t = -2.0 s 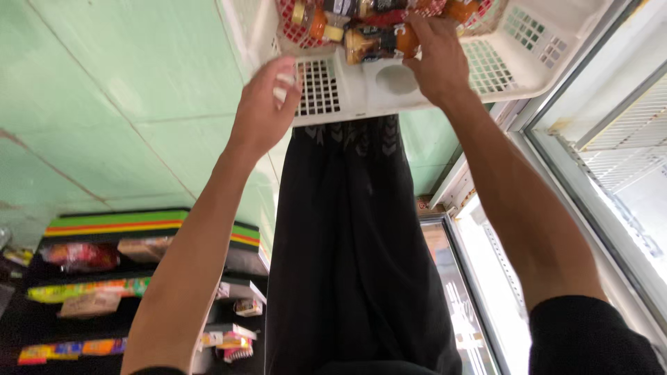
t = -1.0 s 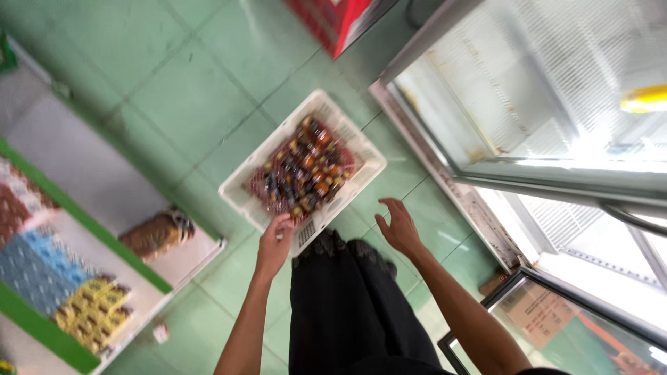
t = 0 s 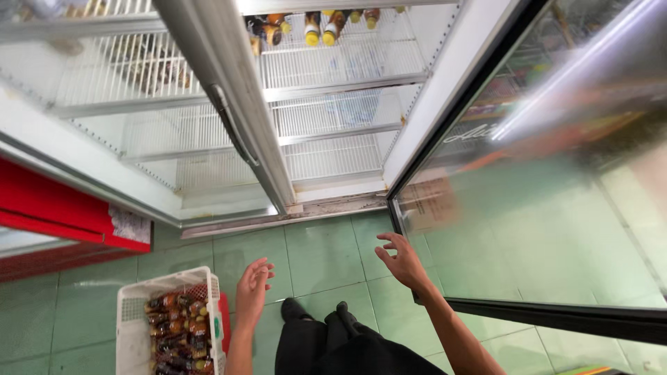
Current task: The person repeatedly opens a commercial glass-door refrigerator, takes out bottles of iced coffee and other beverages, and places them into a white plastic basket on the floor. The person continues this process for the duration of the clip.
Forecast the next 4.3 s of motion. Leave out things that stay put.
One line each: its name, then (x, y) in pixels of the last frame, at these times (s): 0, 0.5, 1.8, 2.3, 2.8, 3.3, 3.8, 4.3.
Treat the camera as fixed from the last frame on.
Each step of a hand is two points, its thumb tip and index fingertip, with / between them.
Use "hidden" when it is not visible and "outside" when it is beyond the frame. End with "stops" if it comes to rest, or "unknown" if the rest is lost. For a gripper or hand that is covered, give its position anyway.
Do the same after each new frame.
yellow-capped coffee bottle with blue and white label: (335, 26) (335, 26) (335, 26) (369, 25) (383, 34) (410, 33) (385, 119) (332, 205)
left hand: (264, 270)/(266, 260) (295, 217)/(297, 209) (304, 122)/(300, 119) (305, 137)/(300, 135) (308, 140)/(305, 136) (323, 143)/(323, 139) (326, 177)/(324, 171) (305, 239)/(295, 223)
right hand: (377, 250)/(380, 238) (403, 219)/(406, 208) (357, 72)/(358, 50) (355, 61)/(363, 44) (372, 70)/(375, 56) (408, 73)/(408, 59) (391, 149)/(388, 135) (351, 221)/(340, 210)

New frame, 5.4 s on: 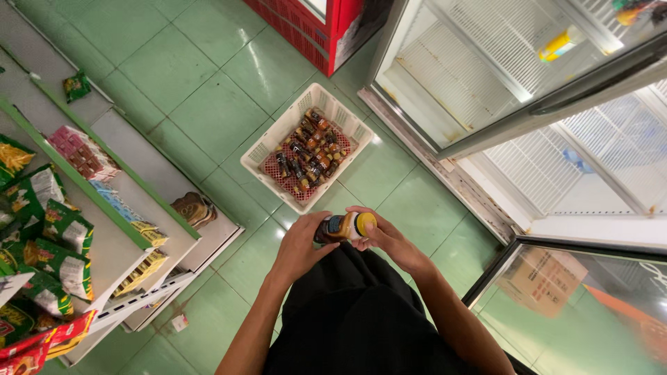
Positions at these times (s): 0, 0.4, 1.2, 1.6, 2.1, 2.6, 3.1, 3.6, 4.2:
yellow-capped coffee bottle with blue and white label: (345, 227) (330, 182) (333, 114) (344, 109) stops
left hand: (336, 247)/(328, 213) (330, 209)/(318, 182) (320, 142)/(314, 139) (308, 155)/(306, 154) (305, 162)/(305, 150) (304, 164)/(297, 156) (301, 158)/(296, 154) (284, 121)/(283, 118) (326, 132)/(326, 128)
right hand: (369, 224)/(348, 212) (335, 202)/(335, 191) (334, 131)/(339, 129) (343, 125)/(353, 119) (345, 118)/(352, 109) (336, 123)/(345, 117) (341, 131)/(347, 126) (346, 144)/(352, 143) (392, 179)/(396, 180)

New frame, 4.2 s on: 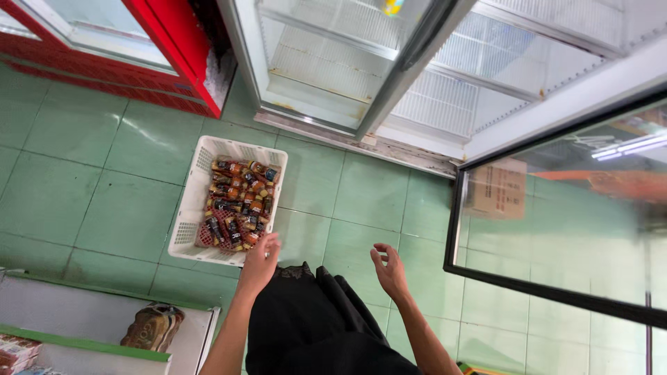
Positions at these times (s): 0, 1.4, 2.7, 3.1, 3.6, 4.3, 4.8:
orange and black ABC coffee bottle: hidden hidden hidden hidden outside (535, 6) (382, 134)
left hand: (277, 245)/(275, 237) (425, 106)/(421, 101) outside outside outside (452, 94)/(438, 89) (334, 246)/(323, 237)
right hand: (373, 251)/(376, 246) (530, 159)/(521, 157) outside outside outside (557, 29)/(564, 19) (409, 141)/(409, 126)

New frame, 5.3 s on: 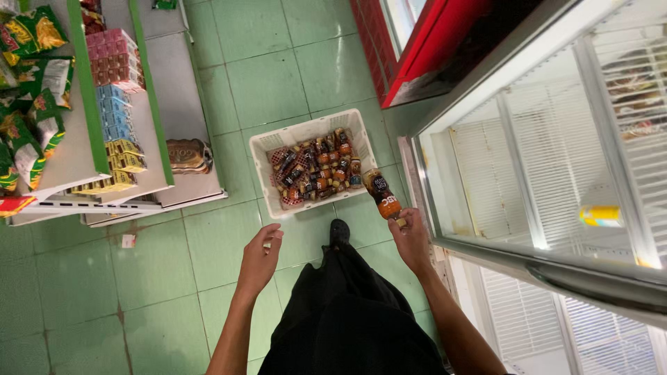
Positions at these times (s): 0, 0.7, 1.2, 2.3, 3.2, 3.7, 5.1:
orange and black ABC coffee bottle: (384, 198) (336, 157) (318, 158) hidden hidden hidden hidden
left hand: (280, 232)/(279, 225) (276, 174)/(276, 174) (283, 157)/(283, 155) (299, 160)/(301, 158) (413, 236)/(416, 231) (476, 246)/(479, 240) outside
right hand: (390, 219)/(401, 214) (339, 172)/(347, 171) (318, 169)/(324, 168) (353, 194)/(356, 194) (438, 348)/(439, 342) outside/(511, 374) outside

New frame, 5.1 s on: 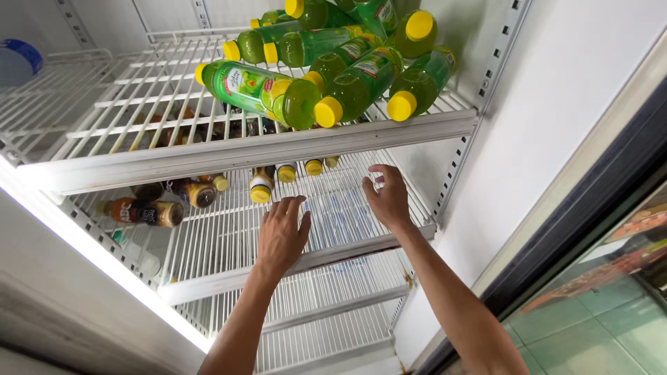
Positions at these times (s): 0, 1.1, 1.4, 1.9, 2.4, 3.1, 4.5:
brown coffee bottle with gold cap: (331, 160) (366, 171) (360, 235) (346, 300) outside outside outside
left hand: (308, 212)/(302, 197) (297, 203)/(291, 191) (301, 271)/(298, 255) (293, 349)/(289, 327) outside outside outside
right hand: (366, 181)/(372, 172) (365, 182)/(372, 172) (371, 251)/(378, 241) (363, 310)/(370, 293) outside outside outside

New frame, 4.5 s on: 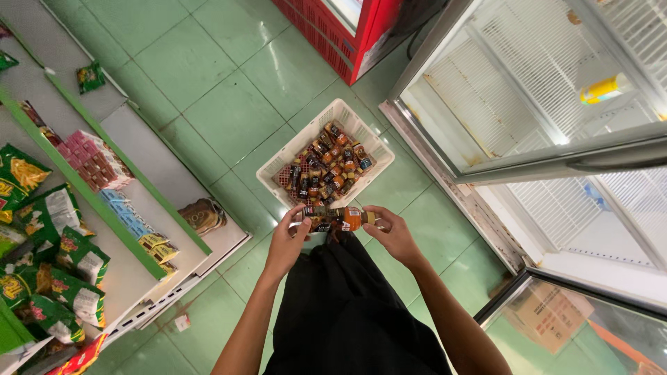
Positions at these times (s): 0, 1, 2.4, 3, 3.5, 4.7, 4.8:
brown coffee bottle with gold cap: (333, 219) (315, 175) hidden hidden hidden hidden hidden
left hand: (308, 219)/(304, 206) (306, 169)/(303, 168) (321, 166)/(322, 167) (380, 204)/(383, 201) (470, 209)/(472, 207) outside outside
right hand: (366, 227)/(365, 210) (325, 186)/(329, 181) (381, 208)/(384, 208) (457, 294)/(456, 289) (526, 312)/(525, 306) outside outside

